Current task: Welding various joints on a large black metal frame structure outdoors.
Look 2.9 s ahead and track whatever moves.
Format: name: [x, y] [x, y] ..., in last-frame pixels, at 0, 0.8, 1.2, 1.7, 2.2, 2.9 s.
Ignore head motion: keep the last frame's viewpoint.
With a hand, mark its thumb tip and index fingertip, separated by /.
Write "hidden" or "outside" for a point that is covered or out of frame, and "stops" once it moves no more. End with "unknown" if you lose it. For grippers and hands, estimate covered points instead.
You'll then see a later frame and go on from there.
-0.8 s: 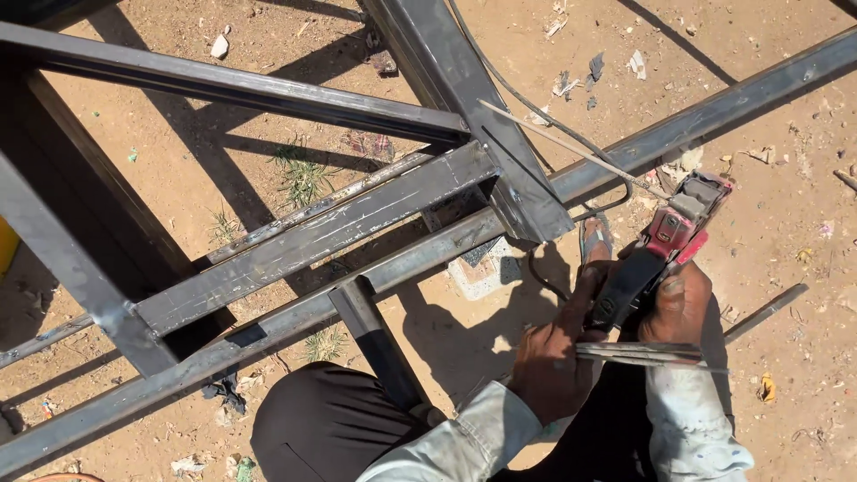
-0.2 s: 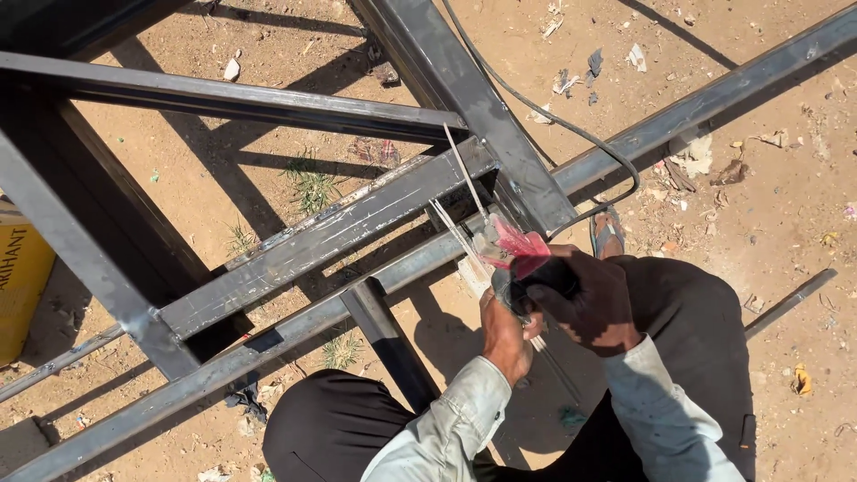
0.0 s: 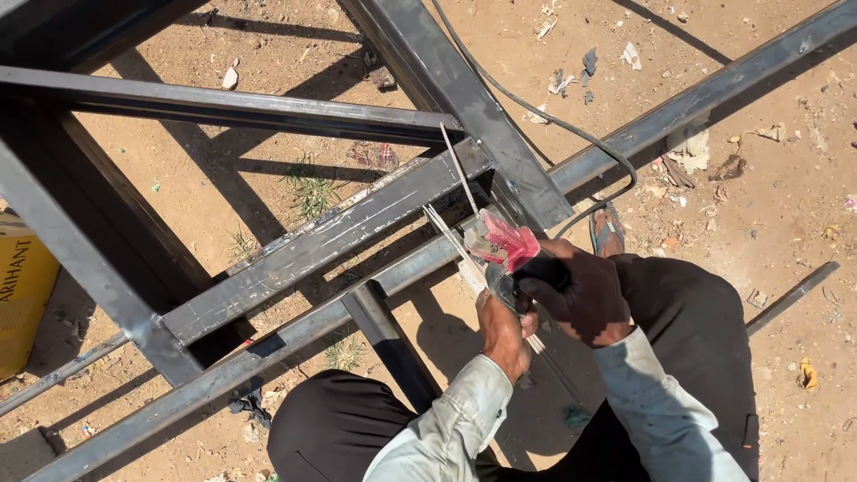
red and black electrode holder with rod: [516, 253] [535, 243] [524, 235] [525, 239] stops
left hand: [503, 277]/[515, 285] [487, 274]/[511, 302] [489, 272]/[510, 294] [496, 274]/[518, 293] stops

